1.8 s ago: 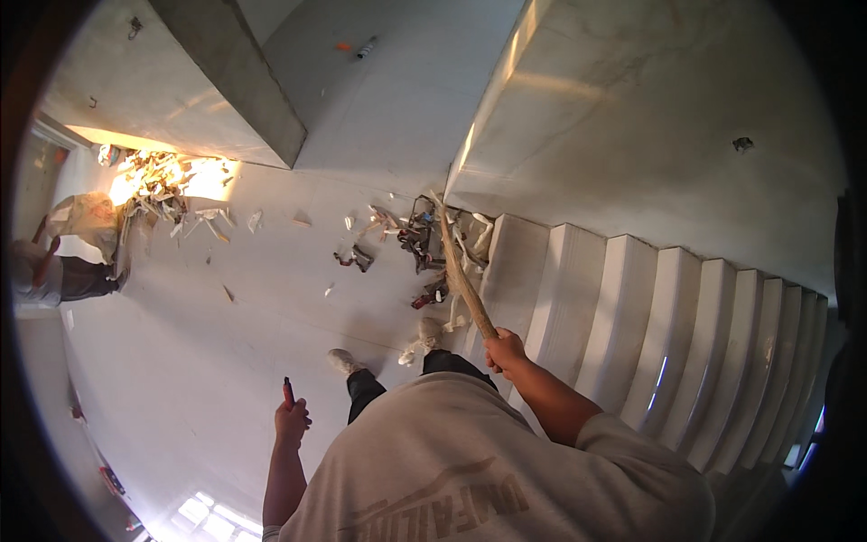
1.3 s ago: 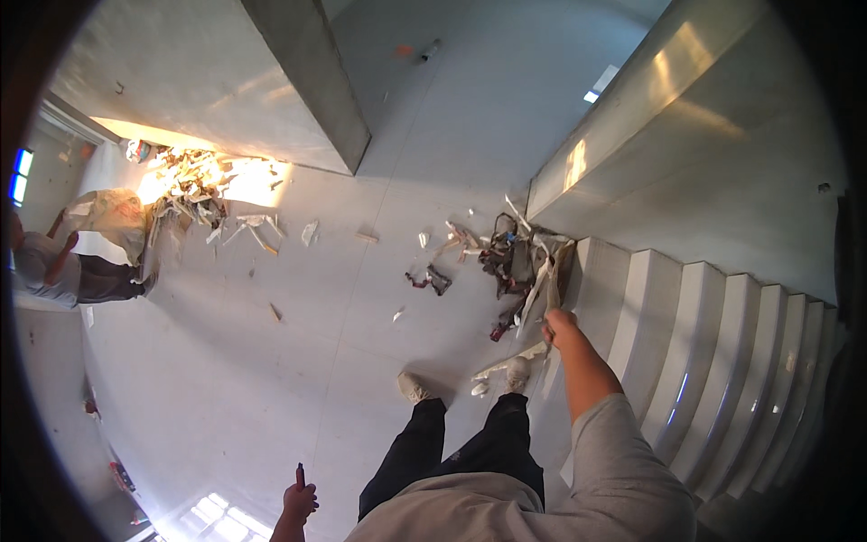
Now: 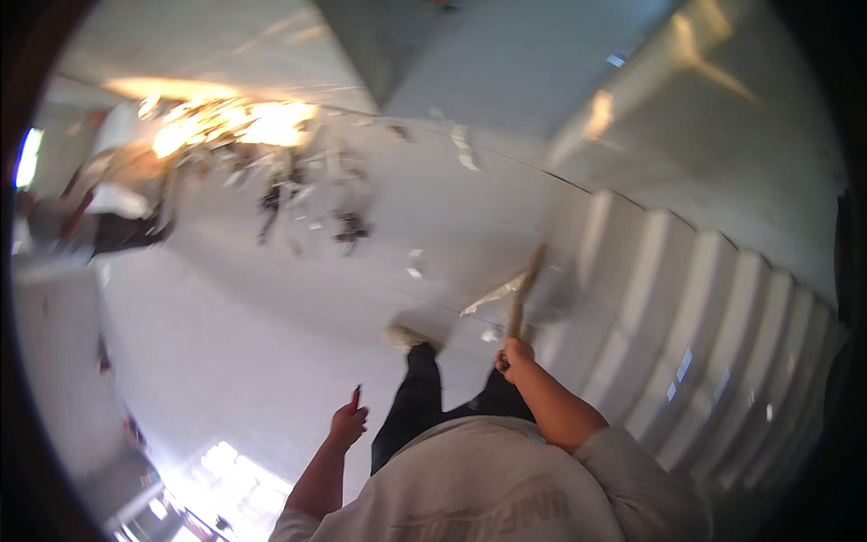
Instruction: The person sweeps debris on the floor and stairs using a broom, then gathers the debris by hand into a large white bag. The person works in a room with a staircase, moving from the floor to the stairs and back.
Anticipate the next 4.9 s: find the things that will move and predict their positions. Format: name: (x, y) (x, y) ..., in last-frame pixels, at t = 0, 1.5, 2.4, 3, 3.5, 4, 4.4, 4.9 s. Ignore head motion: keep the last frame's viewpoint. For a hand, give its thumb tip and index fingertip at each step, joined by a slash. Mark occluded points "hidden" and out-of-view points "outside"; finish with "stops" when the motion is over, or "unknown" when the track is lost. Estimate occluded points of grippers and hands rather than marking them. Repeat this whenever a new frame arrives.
straw broom: (526, 290) (410, 237) (392, 120) (253, 202) (275, 226) (198, 116) (249, 112) (307, 104)
red and black utility knife: (355, 398) (310, 417) (291, 372) (265, 372) (288, 421) (287, 345) (258, 320) (208, 272)
pile of foam and tape scraps: (305, 196) (293, 189) (293, 189) (247, 188) (234, 192) (172, 122) (218, 116) (218, 116)
left hand: (364, 410)/(362, 416) (321, 422)/(324, 428) (304, 376)/(308, 386) (272, 374)/(279, 383) (293, 416)/(300, 422) (290, 335)/(300, 341) (265, 307)/(273, 315) (213, 266)/(218, 274)
right hand: (502, 341)/(502, 344) (437, 315)/(442, 311) (404, 163)/(404, 164) (297, 225)/(303, 216) (303, 186)/(307, 185) (220, 105)/(224, 102) (288, 87)/(295, 83) (312, 97)/(313, 99)

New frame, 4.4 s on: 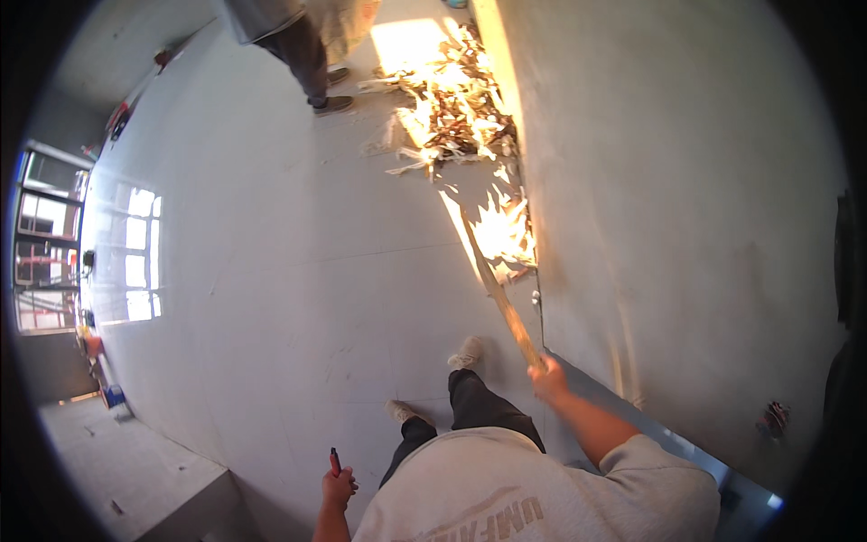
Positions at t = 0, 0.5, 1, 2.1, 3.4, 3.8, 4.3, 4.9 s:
straw broom: (494, 287) (515, 353) (474, 232) (479, 168) (502, 177) (520, 214) (516, 223) (512, 231)
red and black utility knife: (335, 461) (332, 378) (261, 238) (309, 136) (271, 241) (296, 229) (320, 246) (270, 234)
left hand: (350, 466)/(351, 472) (333, 395)/(330, 401) (279, 299)/(276, 308) (326, 231)/(323, 243) (302, 262)/(302, 274) (321, 251)/(320, 263) (344, 266)/(341, 281) (285, 290)/(278, 295)
right hand: (534, 367)/(540, 356) (528, 353)/(527, 357) (481, 192)/(484, 194) (479, 150)/(479, 156) (529, 172)/(531, 181) (547, 200)/(549, 209) (546, 223)/(549, 230) (582, 236)/(581, 240)

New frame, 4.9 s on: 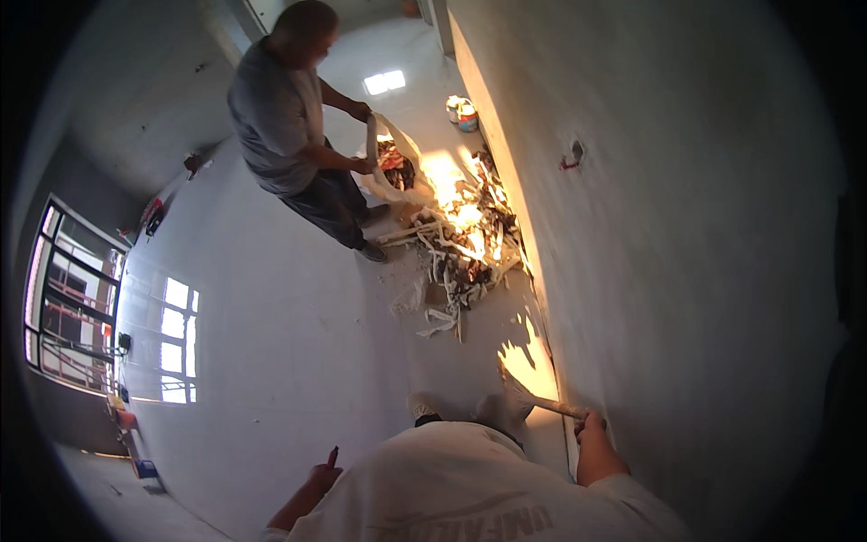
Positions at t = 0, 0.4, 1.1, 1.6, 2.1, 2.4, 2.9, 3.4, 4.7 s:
red and black utility knife: (332, 458) (329, 369) (333, 332) (193, 223) (224, 167) hidden hidden hidden hidden
brown cardboard piece: (437, 298) (437, 298) (437, 298) (437, 298) (437, 298) (437, 298) (437, 298) (438, 285) (459, 236)
left hand: (341, 471)/(335, 471) (333, 387)/(330, 390) (342, 354)/(346, 354) (175, 273)/(168, 279) (363, 359)/(361, 360) (338, 292)/(336, 305) (377, 221)/(374, 223) (403, 213)/(396, 205) (422, 226)/(428, 218)
right hand: (588, 410)/(587, 415) (574, 424)/(571, 427) (460, 421)/(469, 416) (476, 380)/(480, 376) (486, 332)/(486, 339) (453, 293)/(452, 300) (427, 292)/(429, 296) (432, 281)/(443, 285) (457, 240)/(457, 239)

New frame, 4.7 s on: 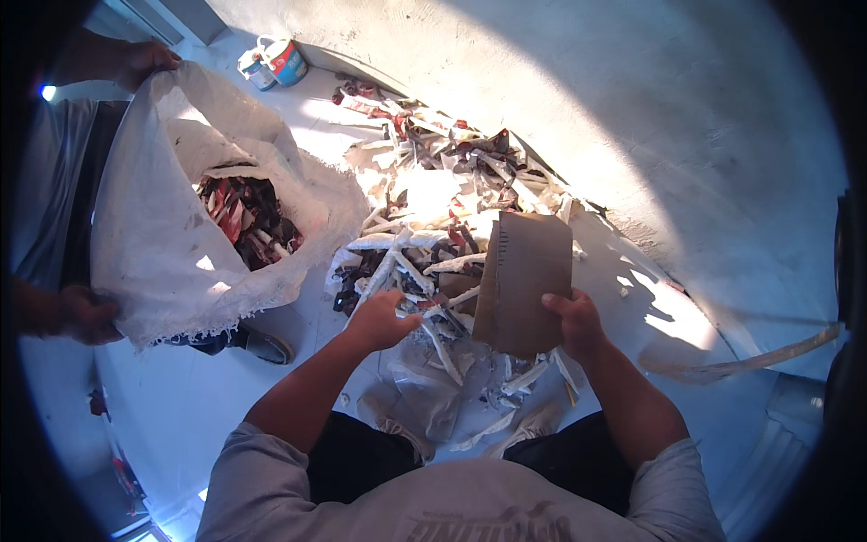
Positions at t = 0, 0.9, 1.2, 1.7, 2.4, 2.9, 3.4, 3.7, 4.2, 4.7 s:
brown cardboard piece: (523, 282) (557, 268) (511, 256) (546, 301) hidden hidden (306, 242) (298, 227) (241, 247) (582, 282)
brown cardboard piece: hidden (361, 218) (447, 233) (505, 259) (153, 105) (203, 187) (228, 221) (194, 219) (133, 217) (183, 190)
pile of foam and tape scraps: (433, 217) (455, 245) (484, 243) (538, 253) (399, 196) (284, 224) (285, 247) (456, 222) stops
left hand: (425, 322)/(412, 288) (372, 234)/(369, 223) (448, 246)/(443, 229) (503, 291)/(498, 259) (114, 238)/(143, 140) (210, 261)/(212, 266) (203, 254)/(211, 243) (199, 241)/(201, 236) (112, 254)/(125, 235) (165, 233)/(175, 219)
right hand: (542, 301)/(531, 294) (551, 285)/(555, 274) (497, 268)/(501, 252) (539, 298)/(539, 280) (328, 238)/(304, 210) (237, 261)/(256, 242) (278, 261)/(287, 262) (294, 233)/(290, 237) (240, 241)/(245, 237) (600, 319)/(592, 300)

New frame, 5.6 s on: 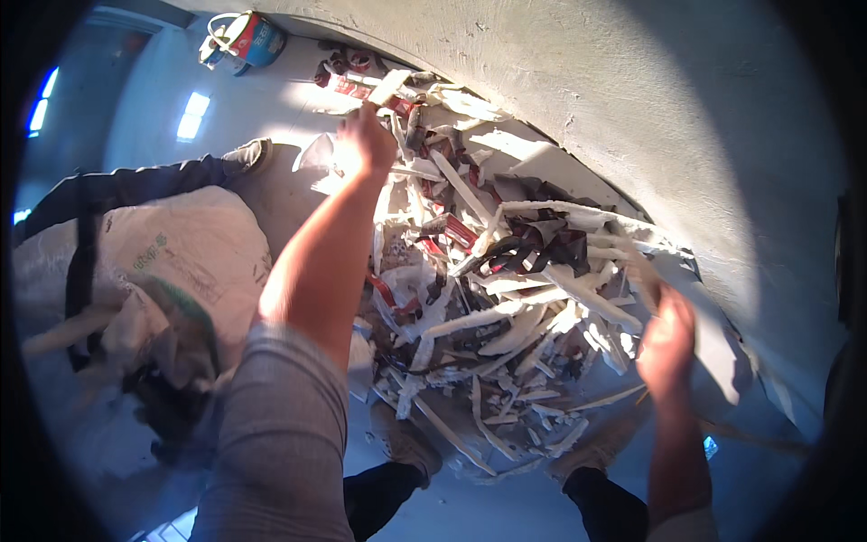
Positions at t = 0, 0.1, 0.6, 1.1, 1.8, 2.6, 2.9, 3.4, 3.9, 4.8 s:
brown cardboard piece: (642, 271) (685, 309) (642, 288) (660, 279) (601, 294) (331, 469) (251, 395) (197, 323) (377, 528) (572, 334)
brown cardboard piece: (386, 92) (383, 82) (496, 225) (452, 128) (551, 279) hidden (97, 387) (142, 336) outside (459, 321)
pile of foam and tape scraps: (488, 278) (488, 278) (521, 285) (518, 281) (574, 272) (288, 360) (228, 303) (463, 417) (463, 417) (506, 391)
left hand: (376, 131)/(376, 117) (371, 117)/(370, 103) (484, 225)/(495, 215) (430, 144)/(433, 132) (545, 313)/(546, 283) unknown
right hand: (657, 316)/(657, 285) (686, 338)/(690, 313) (636, 322)/(638, 318) (647, 307)/(650, 296) (559, 321)/(563, 306) (219, 468)/(223, 419) (202, 373)/(194, 340) (205, 369)/(213, 353) outside (586, 365)/(592, 348)

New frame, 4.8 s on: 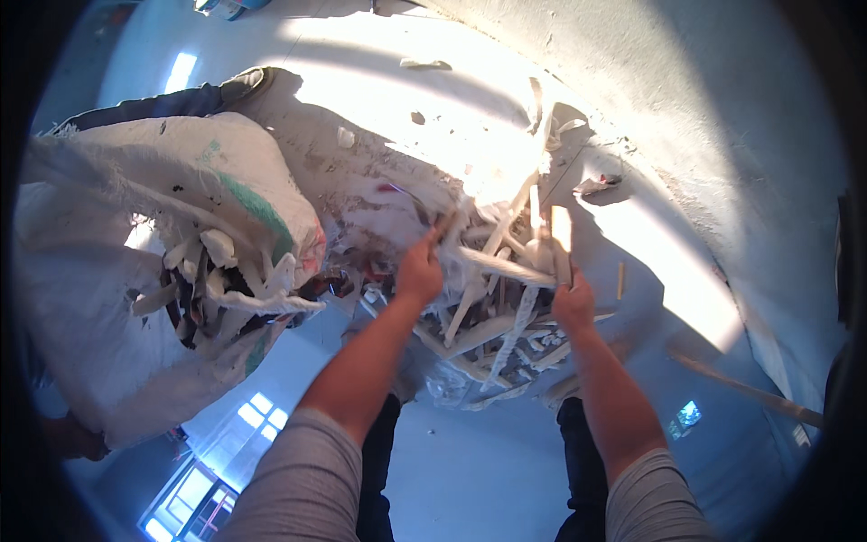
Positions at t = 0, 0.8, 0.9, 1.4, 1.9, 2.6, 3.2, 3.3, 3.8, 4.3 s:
brown cardboard piece: (561, 247) (475, 61) (439, 51) (558, 149) (555, 288) (589, 330) (102, 265) (103, 215) (147, 184) (378, 395)
brown cardboard piece: (447, 224) (421, 178) (430, 222) (368, 274) (439, 275) (511, 345) (81, 339) (69, 270) (111, 245) (140, 450)
pile of foam and tape scraps: (494, 291) (449, 275) (449, 275) (449, 275) (493, 260) (541, 329) (110, 308) (99, 236) (278, 302) (278, 302)
left hand: (424, 247)/(426, 229) (412, 204)/(417, 184) (409, 256)/(413, 231) (355, 298)/(345, 283) (441, 296)/(435, 275) (495, 404)/(498, 364) (106, 415)/(102, 365) (77, 321)/(85, 283) (115, 259)/(122, 252) (158, 503)/(160, 463)
right hand: (575, 278)/(581, 263) (511, 108)/(507, 92) (491, 81)/(483, 68) (583, 192)/(574, 168) (535, 327)/(550, 304) (541, 395)/(548, 368) (134, 387)/(132, 338) (114, 291)/(120, 247) (160, 238)/(176, 216) (433, 493)/(425, 473)

